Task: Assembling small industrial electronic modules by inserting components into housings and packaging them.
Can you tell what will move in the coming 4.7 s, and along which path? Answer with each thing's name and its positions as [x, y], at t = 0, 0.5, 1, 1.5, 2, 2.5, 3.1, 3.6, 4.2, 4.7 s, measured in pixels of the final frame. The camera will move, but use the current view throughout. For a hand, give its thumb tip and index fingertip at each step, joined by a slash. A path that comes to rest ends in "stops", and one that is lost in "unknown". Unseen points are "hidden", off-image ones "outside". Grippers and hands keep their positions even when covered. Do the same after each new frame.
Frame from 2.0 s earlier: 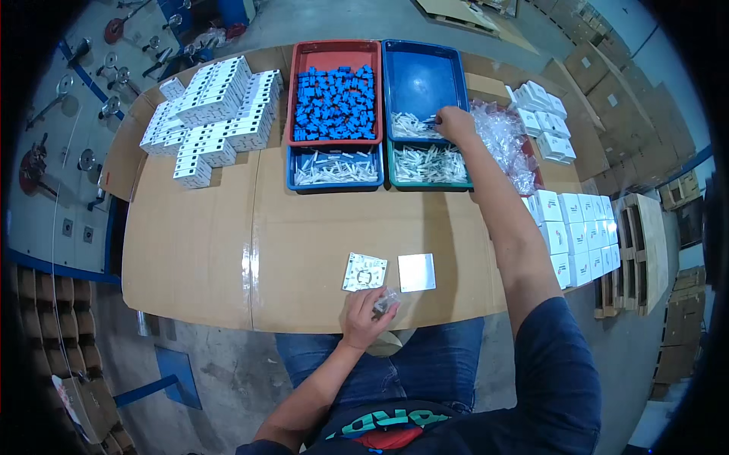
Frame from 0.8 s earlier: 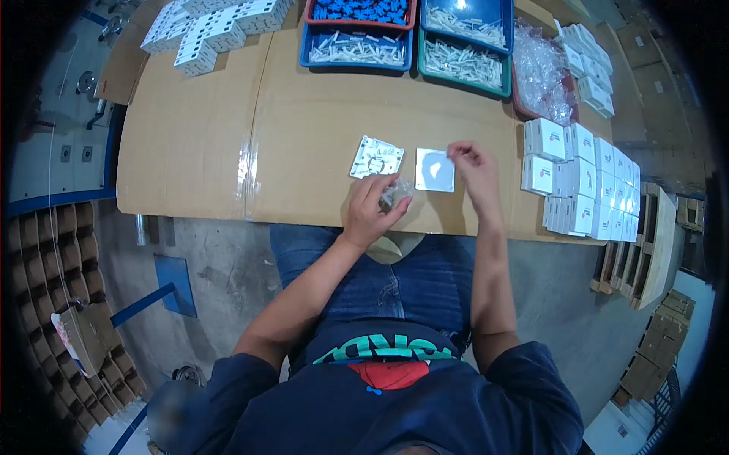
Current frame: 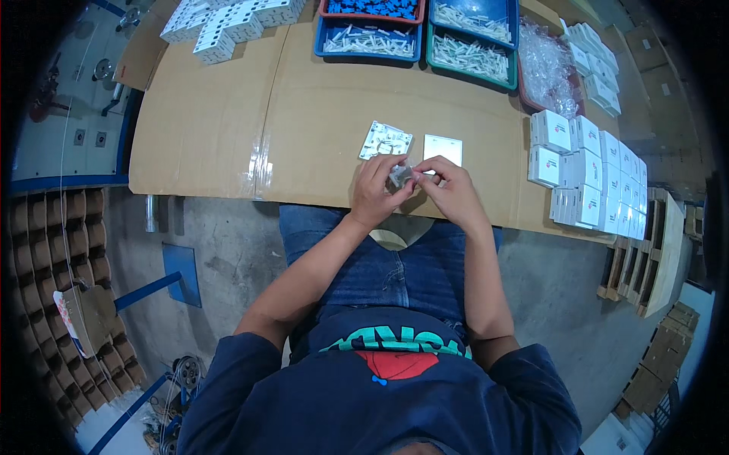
small white plastic pin: [417, 174] [407, 170] [407, 160] hidden hidden hidden hidden hidden hidden hidden
small white plastic pin: hidden hidden hidden hidden hidden [395, 41] [427, 93] [410, 164] [404, 166] hidden
right hand: [418, 176]/[418, 173] [417, 175]/[416, 173] [419, 166]/[417, 162] [413, 53]/[414, 52] [398, 47]/[396, 42] [397, 45]/[398, 41] [431, 92]/[433, 83] [419, 163]/[423, 160] [410, 170]/[413, 167] [420, 171]/[421, 169]

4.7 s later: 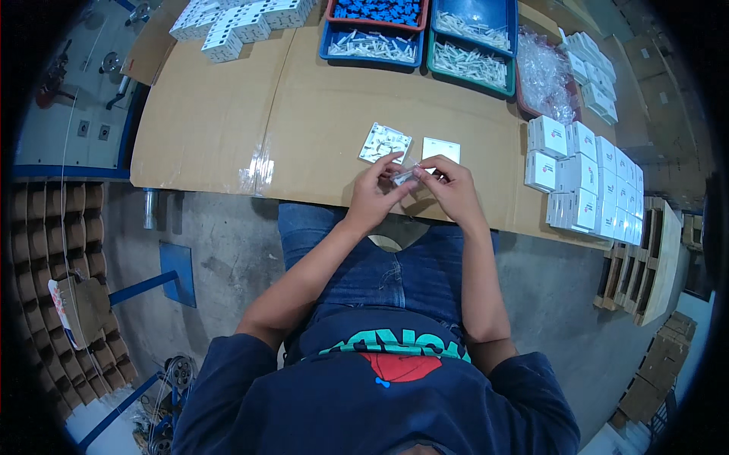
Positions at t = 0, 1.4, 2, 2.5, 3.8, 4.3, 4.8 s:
left hand: [410, 182]/[404, 159] [412, 173]/[413, 163] [404, 166]/[407, 160] [400, 166]/[406, 159] [401, 172]/[401, 167] [406, 174]/[408, 171] [407, 175]/[409, 169]

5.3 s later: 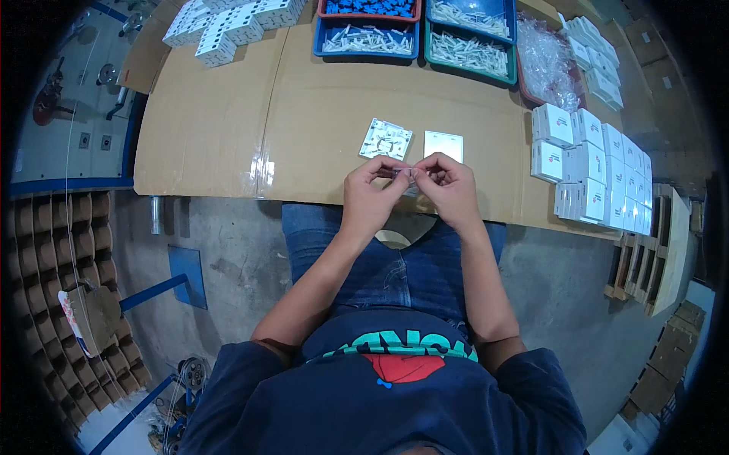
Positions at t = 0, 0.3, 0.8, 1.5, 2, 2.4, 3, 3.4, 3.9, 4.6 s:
small clear plastic parts bag: [412, 182] [409, 178] [411, 179] [411, 177] [411, 182] [411, 181] [418, 165] [412, 159] [416, 153] [404, 164]
left hand: [406, 170]/[406, 167] [401, 170]/[402, 165] [399, 170]/[399, 164] [402, 169]/[401, 164] [406, 173]/[403, 170] [406, 172]/[403, 171] [407, 170]/[412, 165] [400, 164]/[402, 160] [400, 164]/[398, 154] [402, 168]/[398, 152]
right hand: [412, 173]/[414, 172] [415, 172]/[414, 169] [415, 170]/[416, 168] [418, 168]/[418, 167] [414, 172]/[415, 171] [412, 172]/[414, 172] [431, 155]/[429, 150] [419, 166]/[419, 160] [421, 159]/[425, 156] [418, 171]/[413, 164]

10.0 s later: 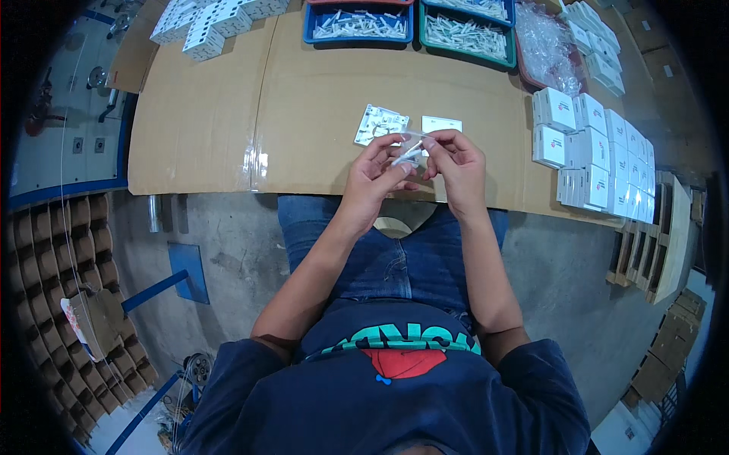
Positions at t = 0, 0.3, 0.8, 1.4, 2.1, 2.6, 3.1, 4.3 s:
small clear plastic parts bag: [410, 151] [409, 155] [397, 142] [395, 144] [394, 140] [394, 146] stops
left hand: [405, 161]/[408, 146] [405, 158]/[405, 146] [393, 151]/[392, 143] [391, 150]/[391, 143] [384, 145]/[390, 138] [389, 150]/[389, 143] [389, 151]/[386, 144] [392, 156]/[389, 141]
right hand: [427, 143]/[424, 138] [421, 146]/[419, 142] [411, 154]/[410, 146] [409, 155]/[405, 145] [412, 151]/[407, 141] [407, 152]/[406, 142] [405, 152]/[405, 146] [414, 150]/[412, 145]

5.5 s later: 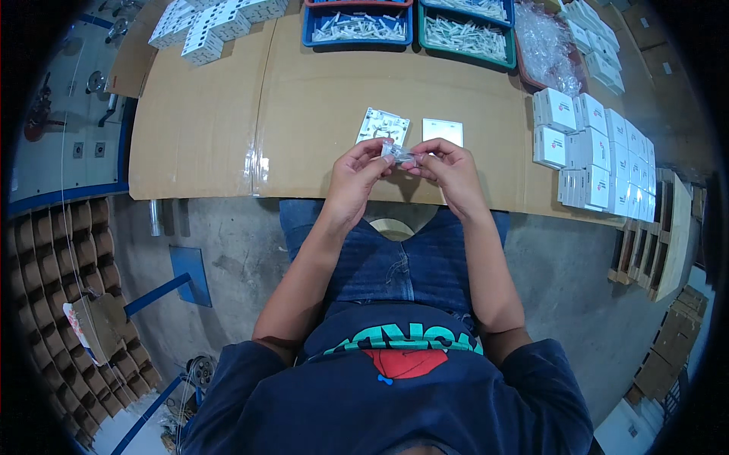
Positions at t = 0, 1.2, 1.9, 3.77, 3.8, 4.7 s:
small clear plastic parts bag: [398, 154] [385, 140] [391, 138] [396, 137] stops
white square electronic module: [383, 130] [387, 139] [392, 136] [396, 132] stops
left hand: [388, 159]/[390, 141] [372, 152]/[368, 126] [378, 146]/[378, 132] [383, 143]/[380, 134] [383, 143]/[381, 133] [383, 162]/[360, 116]
right hand: [419, 154]/[412, 149] [404, 142]/[400, 136] [405, 141]/[402, 136] [413, 139]/[413, 135] [413, 139]/[412, 134] [438, 133]/[435, 126]

